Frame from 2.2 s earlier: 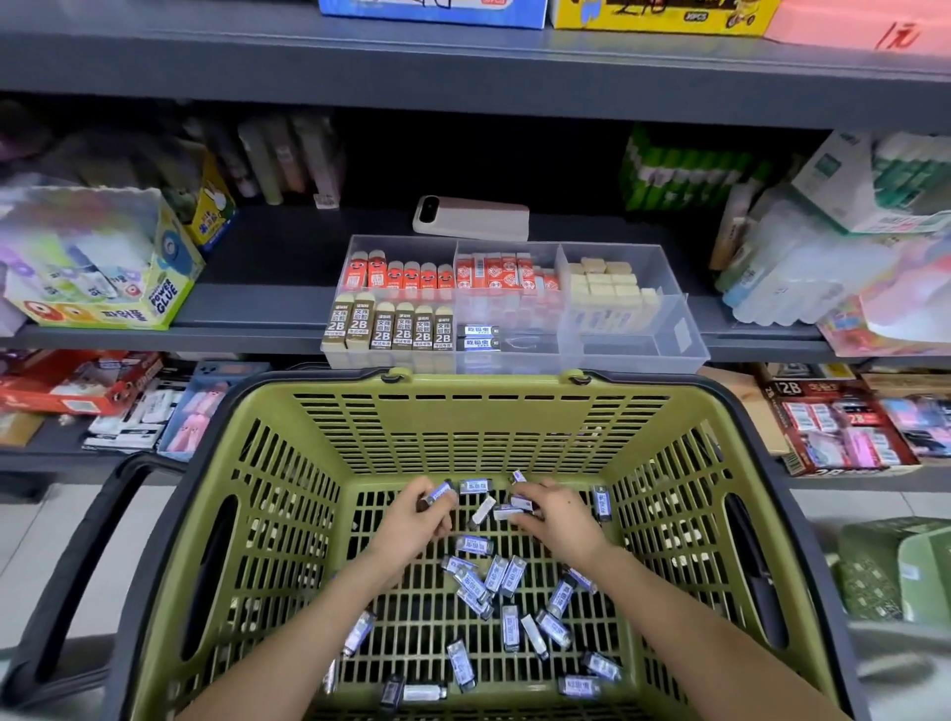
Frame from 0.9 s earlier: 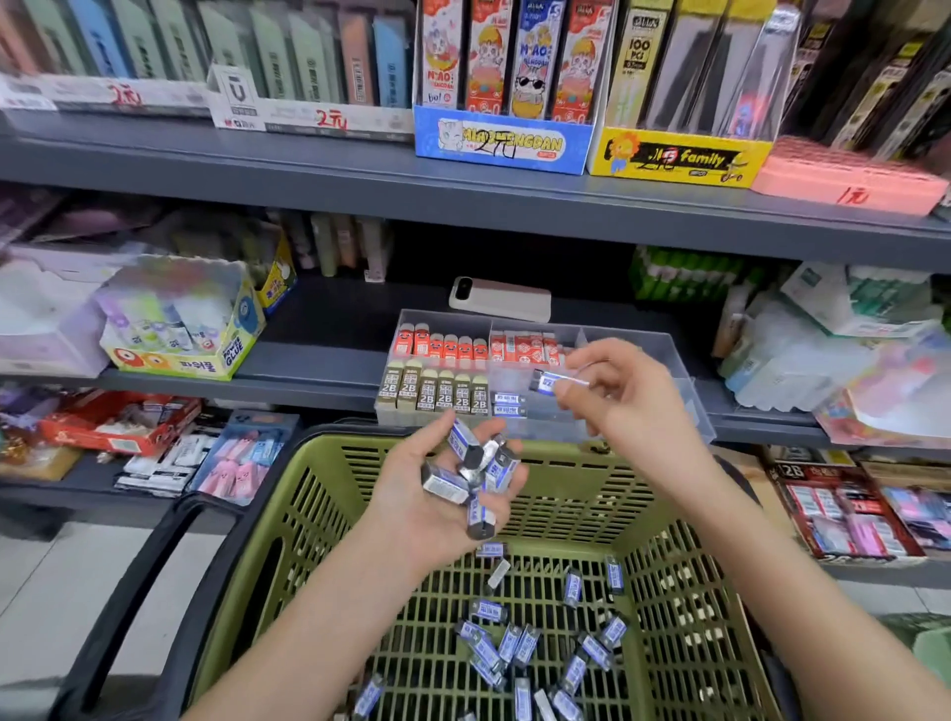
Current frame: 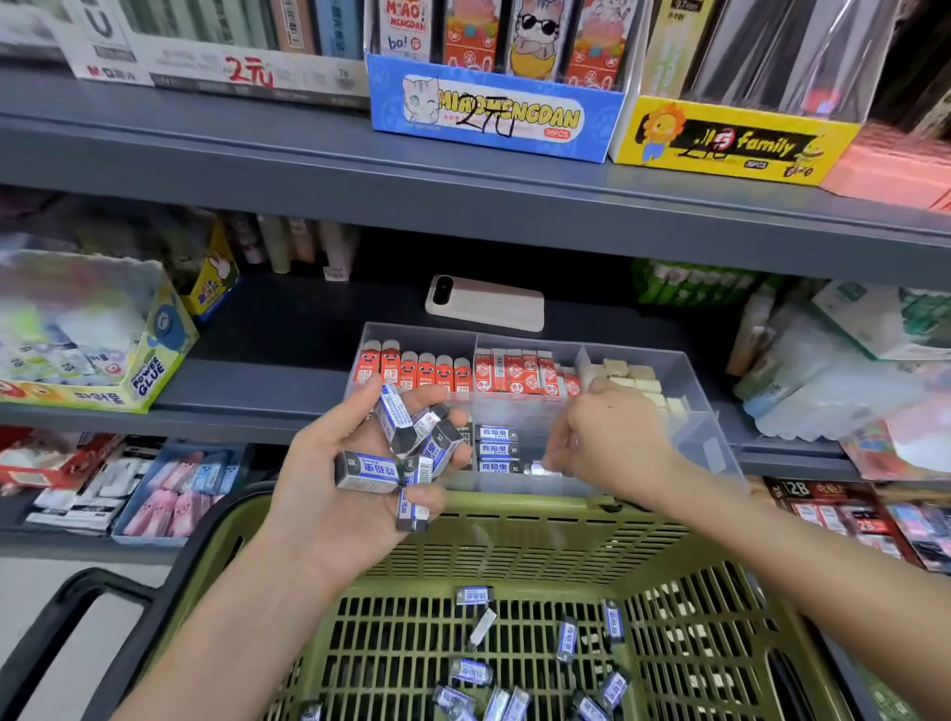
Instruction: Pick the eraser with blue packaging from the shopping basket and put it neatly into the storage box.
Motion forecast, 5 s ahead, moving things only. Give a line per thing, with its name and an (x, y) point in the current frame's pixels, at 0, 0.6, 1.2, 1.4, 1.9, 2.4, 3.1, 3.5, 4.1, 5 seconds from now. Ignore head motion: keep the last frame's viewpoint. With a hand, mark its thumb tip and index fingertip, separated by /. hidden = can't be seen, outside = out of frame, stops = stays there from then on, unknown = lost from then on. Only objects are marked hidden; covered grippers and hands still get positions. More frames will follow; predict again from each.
handful of blue erasers: (403, 452) (407, 457) (428, 452) (448, 467) (492, 512) (434, 489) (442, 491) (462, 502) (411, 500) (391, 510)
blue-labelled eraser: hidden hidden hidden (453, 426) (498, 444) (549, 439) (543, 452) stops
blue-labelled eraser: hidden hidden hidden hidden hidden (459, 456) (471, 457) (476, 461) (570, 396) (538, 433)
left hand: (396, 376)/(459, 402) (399, 378)/(463, 404) (423, 376)/(488, 392) (455, 382)/(509, 416) (523, 401)/(568, 433) (455, 437)/(505, 429) (460, 419)/(517, 424) (492, 441)/(529, 410) (434, 426)/(471, 398) (409, 442)/(453, 412)
right hand: (535, 436)/(541, 434) (536, 435)/(537, 450) (471, 436)/(496, 405) (444, 459)/(464, 407) (503, 454)/(501, 419) (540, 427)/(559, 418) (522, 398)/(529, 417) (484, 440)/(475, 451) (550, 406)/(572, 413) (541, 420)/(547, 422)

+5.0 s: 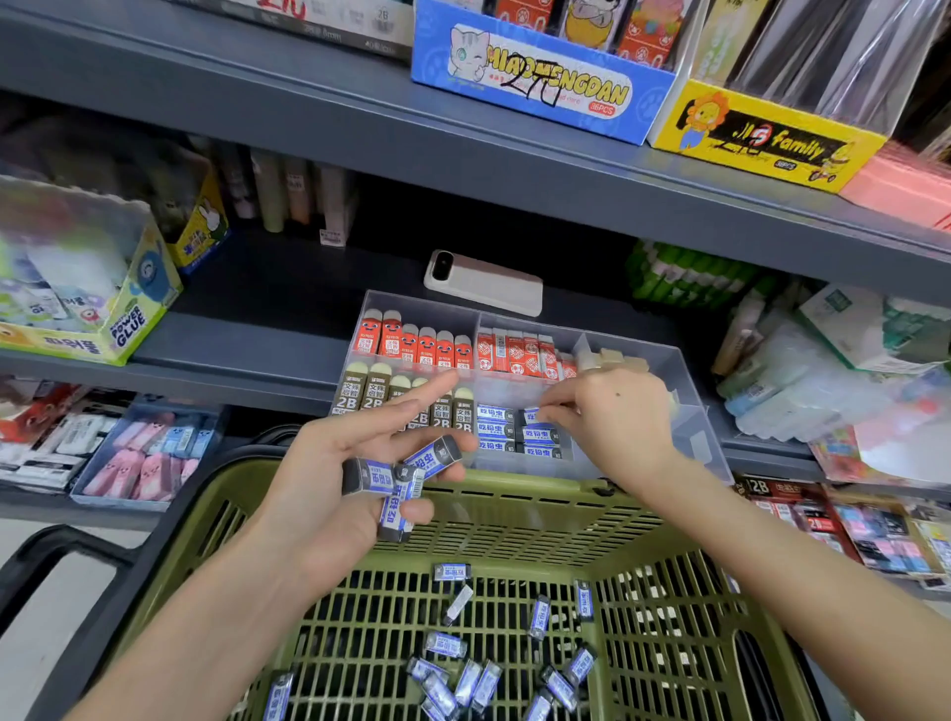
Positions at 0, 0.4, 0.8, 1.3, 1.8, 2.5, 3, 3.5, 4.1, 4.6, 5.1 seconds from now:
handful of blue erasers: (398, 480) (394, 481) (400, 480) (438, 503) (474, 510) (408, 502) (407, 500) (446, 482) hidden hidden hidden
blue-labelled eraser: hidden hidden (437, 454) (484, 472) (548, 428) (572, 434) (573, 449) hidden hidden hidden hidden
blue-labelled eraser: hidden hidden hidden hidden hidden hidden hidden (435, 474) (506, 435) stops
blue-labelled eraser: hidden hidden hidden hidden hidden hidden hidden hidden (387, 437) (391, 451) (416, 429)
left hand: (422, 413)/(464, 386) (418, 415)/(461, 387) (425, 412)/(470, 394) (488, 417)/(516, 399) (533, 441)/(558, 474) (455, 429)/(479, 458) (447, 428)/(477, 453) (469, 393)/(496, 417) (416, 437)/(419, 396) (402, 404)/(397, 412) (390, 405)/(414, 389)
right hand: (539, 403)/(545, 405) (555, 400)/(555, 414) (564, 419)/(540, 421) (488, 478)/(484, 441) (547, 441)/(547, 410) (557, 422)/(555, 405) (555, 423)/(560, 422) (429, 498)/(430, 456) (489, 417)/(527, 434) (509, 417)/(555, 452) (498, 404)/(513, 441)

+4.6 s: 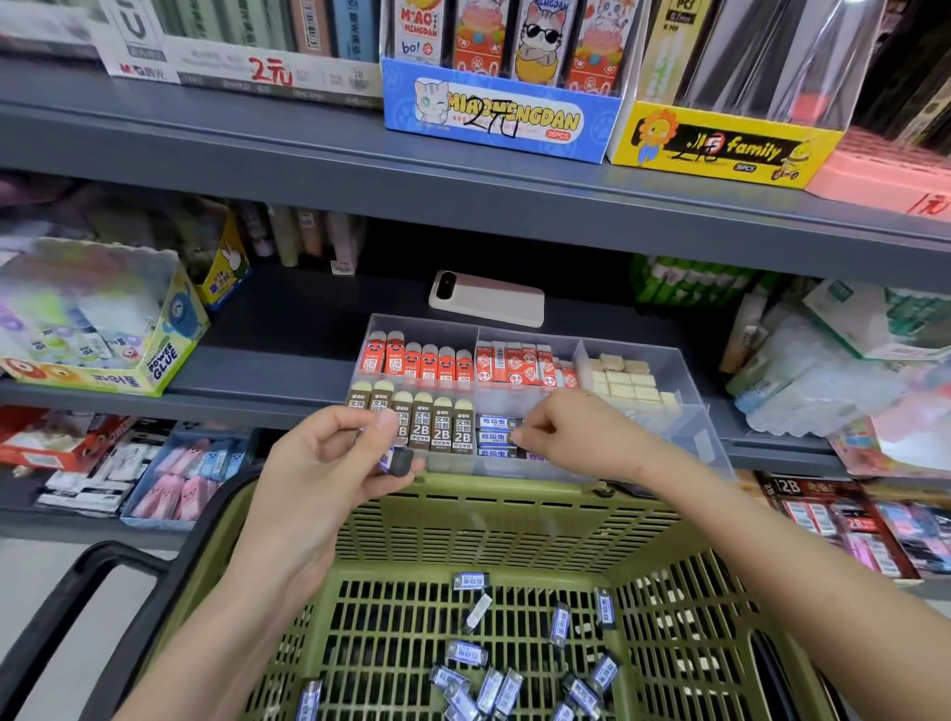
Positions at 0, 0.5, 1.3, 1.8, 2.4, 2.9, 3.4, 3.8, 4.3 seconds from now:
blue-labelled eraser: (392, 461) (416, 439) (510, 432) (497, 433) (494, 421) stops
handful of blue erasers: hidden hidden hidden hidden (475, 703) (486, 697) (486, 643) (504, 593) (441, 616)
left hand: (393, 416)/(394, 424) (385, 418)/(410, 402) (413, 447)/(415, 432) (412, 468)/(414, 442) (457, 710)/(484, 640) (465, 714)/(479, 672) (470, 634)/(472, 637) (510, 619)/(517, 580) (430, 518)/(470, 599)
right hand: (508, 424)/(554, 456) (493, 412)/(511, 447) (523, 419)/(511, 422) (502, 432)/(501, 445) (526, 675)/(514, 636) (514, 708)/(488, 659) (498, 638)/(515, 617) (502, 618)/(515, 568) (496, 612)/(504, 587)

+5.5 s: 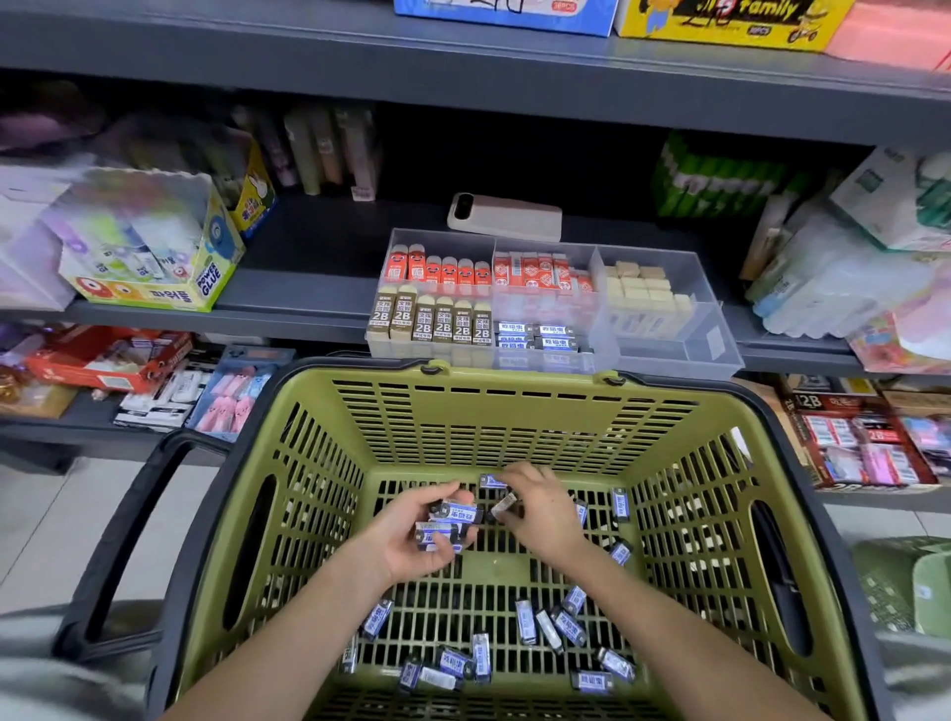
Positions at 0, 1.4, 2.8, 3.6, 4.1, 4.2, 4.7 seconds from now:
handful of blue erasers: (446, 526) (496, 442) (432, 313) (400, 328) (416, 327) (418, 328) (504, 348)
blue-labelled eraser: hidden hidden (473, 274) (515, 320) stops
blue-labelled eraser: hidden hidden hidden hidden hidden (433, 311) (524, 289)
left hand: (471, 493)/(480, 510) (548, 414)/(539, 436) (467, 257)/(479, 283) (411, 269)/(445, 306) (429, 260)/(460, 305) (435, 260)/(466, 304) (519, 251)/(548, 311)
right hand: (500, 506)/(495, 471) (535, 402)/(506, 368) (479, 288)/(473, 267) (535, 304)/(542, 330) (494, 278)/(501, 297) (462, 294)/(461, 290) (523, 288)/(546, 265)

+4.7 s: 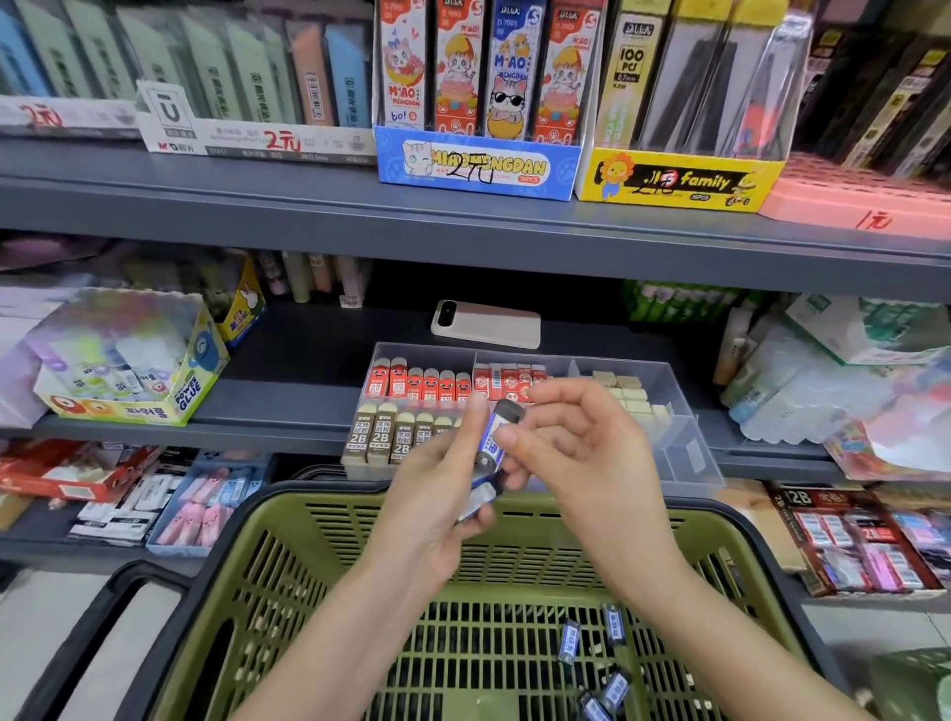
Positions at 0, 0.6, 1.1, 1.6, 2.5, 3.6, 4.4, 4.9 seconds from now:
handful of blue erasers: (477, 495) (411, 493) (400, 492) (423, 481) (426, 479) (440, 474) (459, 484) (436, 501)
blue-labelled eraser: (496, 436) (548, 451) hidden hidden (539, 454) (539, 454) hidden hidden
blue-labelled eraser: hidden hidden hidden hidden (546, 411) (538, 441) (534, 440) hidden
blue-labelled eraser: hidden hidden hidden hidden hidden hidden (548, 411) (540, 439)
left hand: (492, 392)/(524, 445) (420, 402)/(452, 447) (398, 410)/(441, 454) (417, 403)/(466, 450) (424, 424)/(452, 452) (436, 414)/(479, 447) (464, 420)/(488, 467) (454, 450)/(470, 480)
right hand: (496, 428)/(519, 404) (548, 459)/(555, 454) (543, 456)/(535, 458) (487, 434)/(472, 430) (533, 396)/(539, 403) (534, 425)/(534, 424) (545, 399)/(561, 399) (551, 419)/(550, 413)

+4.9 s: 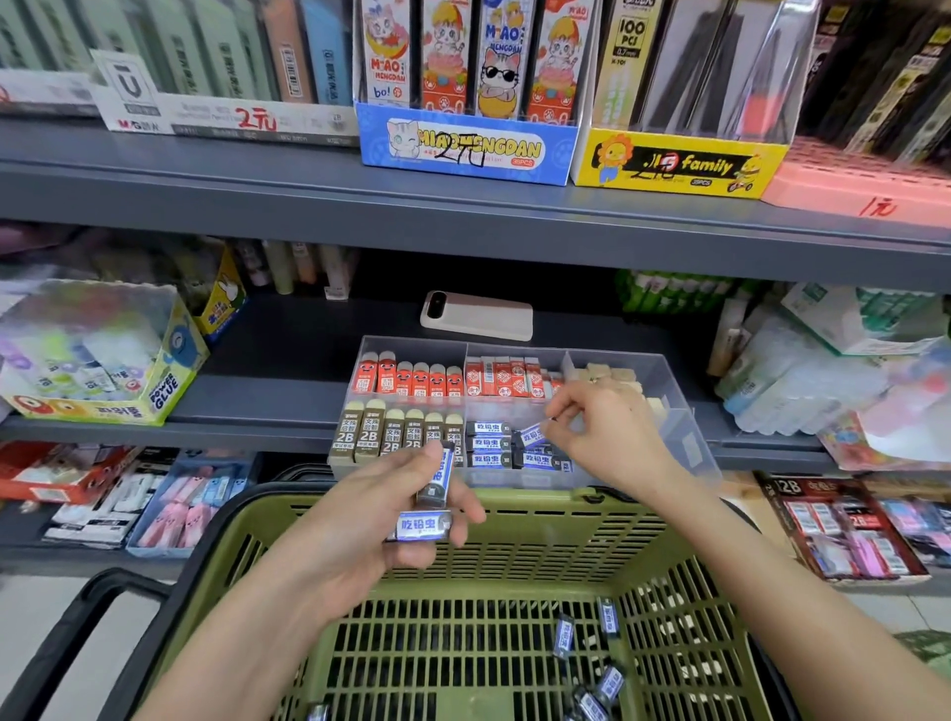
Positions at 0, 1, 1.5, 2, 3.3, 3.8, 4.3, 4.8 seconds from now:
blue-labelled eraser: hidden (543, 388) (528, 424) stops
blue-labelled eraser: hidden (450, 477) (424, 473) (434, 452) (568, 459) stops
left hand: (446, 449)/(463, 480) (484, 428)/(495, 425) (445, 502)/(450, 429) (444, 472)/(450, 449) (553, 518)/(542, 465) (541, 517)/(525, 479) (549, 502)/(553, 451) (542, 504)/(549, 453)
right hand: (545, 414)/(545, 407) (555, 390)/(553, 394) (539, 394)/(542, 390) (552, 393)/(557, 416) (550, 432)/(553, 432) (551, 444)/(557, 429) (547, 429)/(558, 430) (554, 440)/(562, 447)

